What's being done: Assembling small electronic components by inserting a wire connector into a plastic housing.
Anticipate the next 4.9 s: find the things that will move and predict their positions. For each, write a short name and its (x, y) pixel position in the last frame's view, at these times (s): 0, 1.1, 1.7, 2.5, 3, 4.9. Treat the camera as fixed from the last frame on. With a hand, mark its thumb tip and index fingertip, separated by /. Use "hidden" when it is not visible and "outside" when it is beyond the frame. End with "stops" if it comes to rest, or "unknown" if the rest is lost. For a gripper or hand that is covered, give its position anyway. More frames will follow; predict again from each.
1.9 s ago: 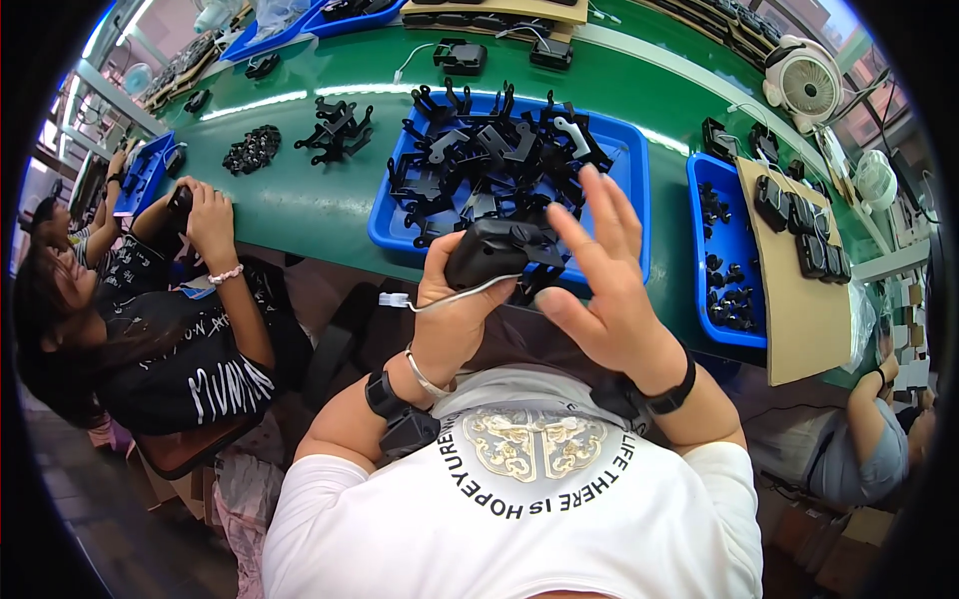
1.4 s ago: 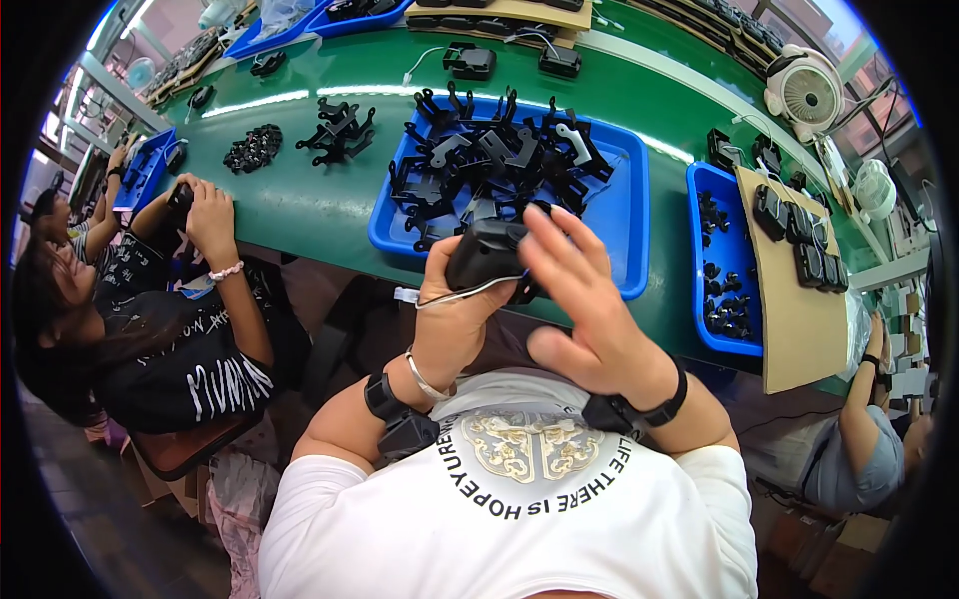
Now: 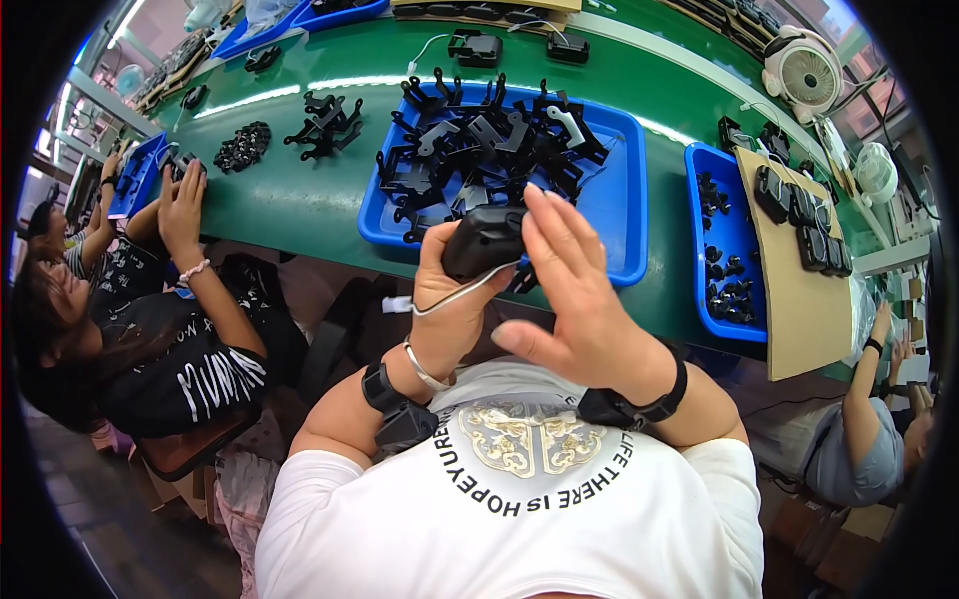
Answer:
black plastic housing with white wire: (484, 244) (501, 234) (508, 275) (518, 342) (498, 283) (505, 288)
small black thumb screw: hidden hidden hidden (700, 190) (653, 315) (557, 285)
left hand: (507, 269)/(470, 221) (500, 268)/(472, 216) (515, 314)/(501, 234) (496, 336)/(518, 293) (482, 289)/(492, 244) (518, 313)/(498, 255)
right hand: (522, 303)/(544, 214) (547, 322)/(574, 206) (565, 302)/(556, 247) (708, 205)/(709, 197) (668, 309)/(674, 305) (562, 292)/(564, 287)

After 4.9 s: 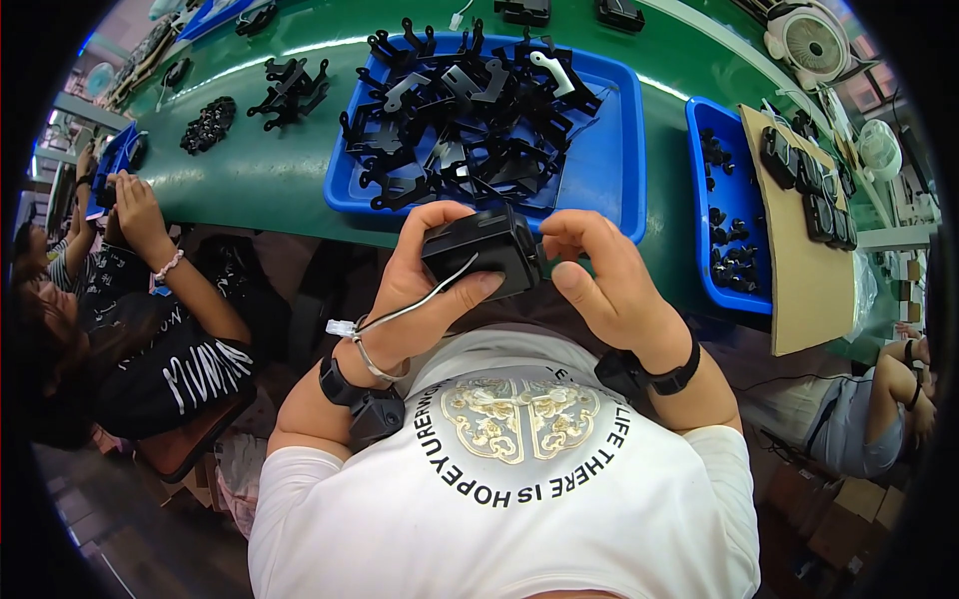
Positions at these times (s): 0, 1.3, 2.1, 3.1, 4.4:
black plastic housing with white wire: (482, 255) (469, 226) (418, 204) (426, 197) (410, 197)
small black thumb screw: (541, 249) (516, 211) (481, 197) (469, 164) hidden
left hand: (498, 282)/(473, 217) (490, 261)/(462, 192) (447, 232)/(391, 181) (449, 211)/(401, 168) (440, 215)/(383, 170)
right hand: (547, 257)/(550, 250) (558, 246)/(534, 171) (507, 334)/(495, 198) (495, 272)/(485, 157) (460, 281)/(475, 146)

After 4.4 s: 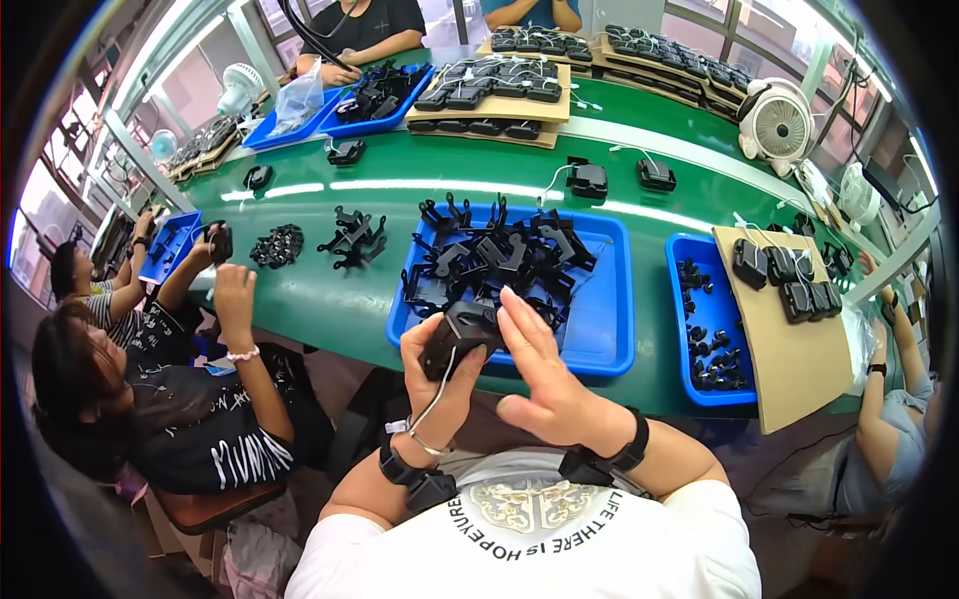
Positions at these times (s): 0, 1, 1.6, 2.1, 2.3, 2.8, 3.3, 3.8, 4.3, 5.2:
black plastic housing with white wire: (460, 340) (466, 336) (493, 359) (535, 347) (527, 346) (523, 355) (535, 341) (562, 211) (544, 181) (586, 193)
small black thumb screw: hidden hidden hidden (580, 331) (576, 336) (567, 348) (576, 335) hidden hidden hidden
left hand: (480, 354)/(440, 319) (484, 350)/(437, 314) (499, 383)/(484, 323) (496, 338)/(513, 303) (487, 334)/(508, 314) (477, 334)/(504, 319) (487, 322)/(510, 308) (538, 351)/(545, 309) (512, 411)/(514, 407) (509, 405)/(513, 404)
right hand: (494, 398)/(505, 307) (481, 399)/(513, 297) (541, 374)/(530, 310) (576, 362)/(574, 307) (559, 375)/(563, 323) (566, 371)/(563, 321) (573, 353)/(565, 311) (605, 188)/(581, 178) (559, 160)/(554, 167) (754, 264)/(758, 233)

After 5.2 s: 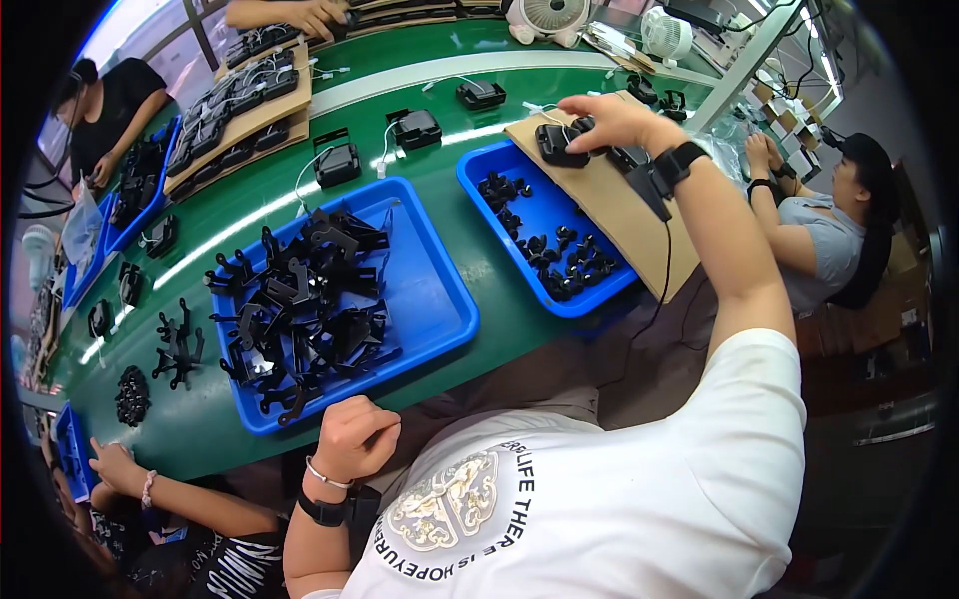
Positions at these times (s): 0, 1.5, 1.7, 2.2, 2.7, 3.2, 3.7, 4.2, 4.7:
black plastic housing with white wire: (562, 144) (368, 459) (367, 466) (347, 450) (333, 411) (337, 416) (350, 399) (352, 395) (292, 389)
black U-shaped metal bracket: hidden (331, 242) (336, 253) (358, 307) (380, 435) (380, 452) (368, 436) (371, 430) (369, 446)
left hand: (392, 425)/(394, 424) (355, 493)/(347, 426) (358, 498)/(346, 435) (333, 481)/(328, 421) (310, 432)/(313, 382) (332, 456)/(306, 392) (311, 410)/(340, 373) (325, 413)/(334, 374) (295, 415)/(296, 384)
right hand: (569, 144)/(561, 112) (366, 240)/(369, 218) (350, 260)/(361, 234) (408, 339)/(398, 328) (425, 425)/(402, 417) (417, 438)/(381, 423) (408, 417)/(362, 381) (398, 415)/(358, 378) (335, 444)/(307, 408)

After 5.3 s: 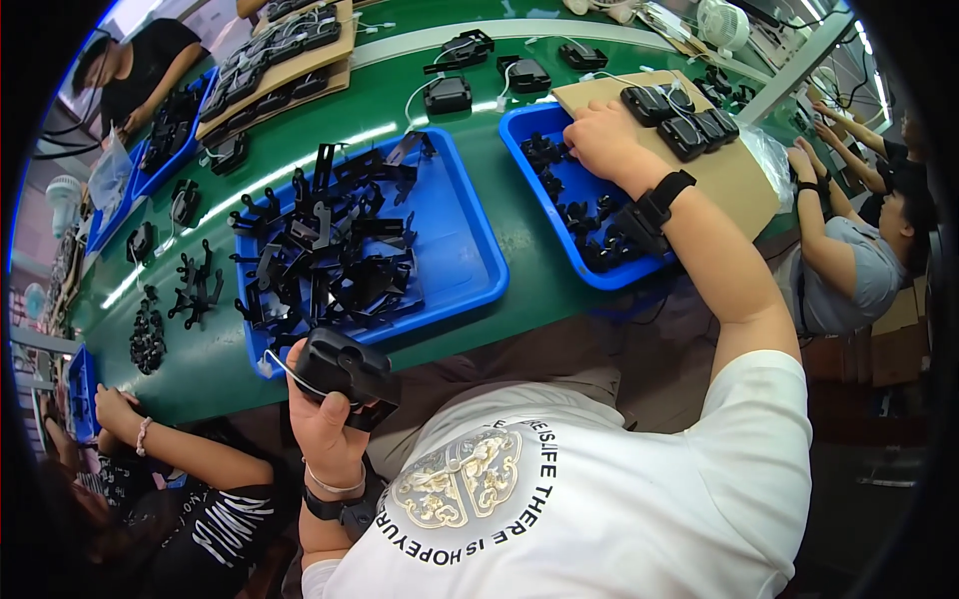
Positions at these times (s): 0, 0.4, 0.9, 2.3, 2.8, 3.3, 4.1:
black plastic housing with white wire: (342, 371) (336, 365) (368, 378) (375, 372) (375, 363) stops
black U-shaped metal bracket: (375, 410) (381, 385) (403, 414) (410, 402) (411, 394) (407, 393) (416, 395)
small black thumb screw: hidden (585, 148) (433, 335) (410, 346) stops
left hand: (332, 394)/(313, 335) (330, 387)/(323, 333) (372, 403)/(344, 344) (397, 388)/(354, 340) (396, 375)/(352, 333) (393, 377)/(350, 334) (400, 379)/(357, 334)
right hand: (581, 146)/(577, 137) (595, 136)/(590, 141) (442, 349)/(430, 332) (412, 356)/(415, 340) (407, 341)/(414, 328) (415, 346)/(429, 339) (423, 357)/(422, 325)

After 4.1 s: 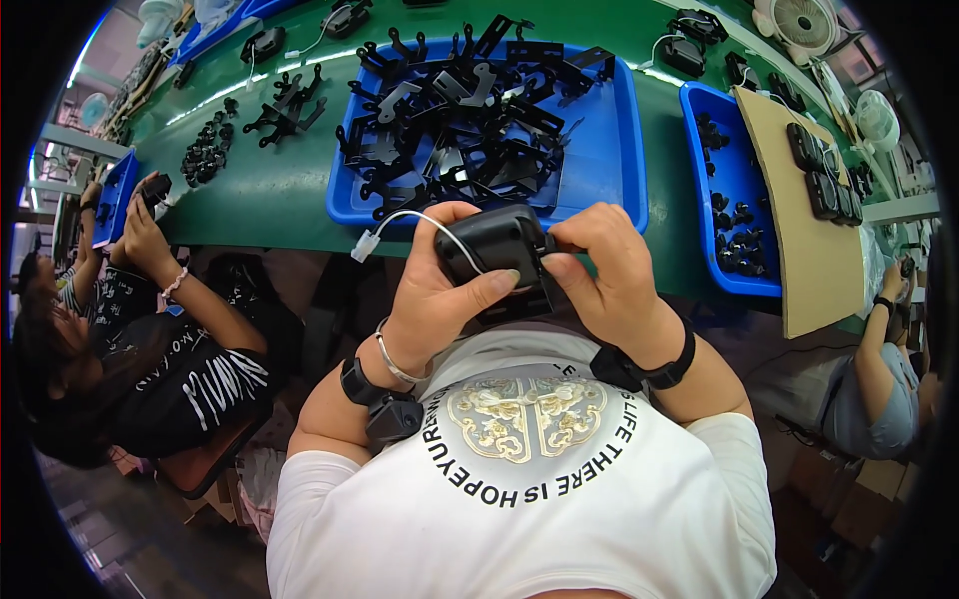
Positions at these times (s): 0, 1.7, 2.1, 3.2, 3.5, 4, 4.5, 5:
right hand: (556, 266)/(560, 234) (543, 260)/(559, 249) (553, 230)/(546, 236) (546, 238)/(554, 245) (540, 214)/(546, 257) (547, 249)/(542, 229) (541, 232)/(545, 221) (547, 248)/(546, 233)

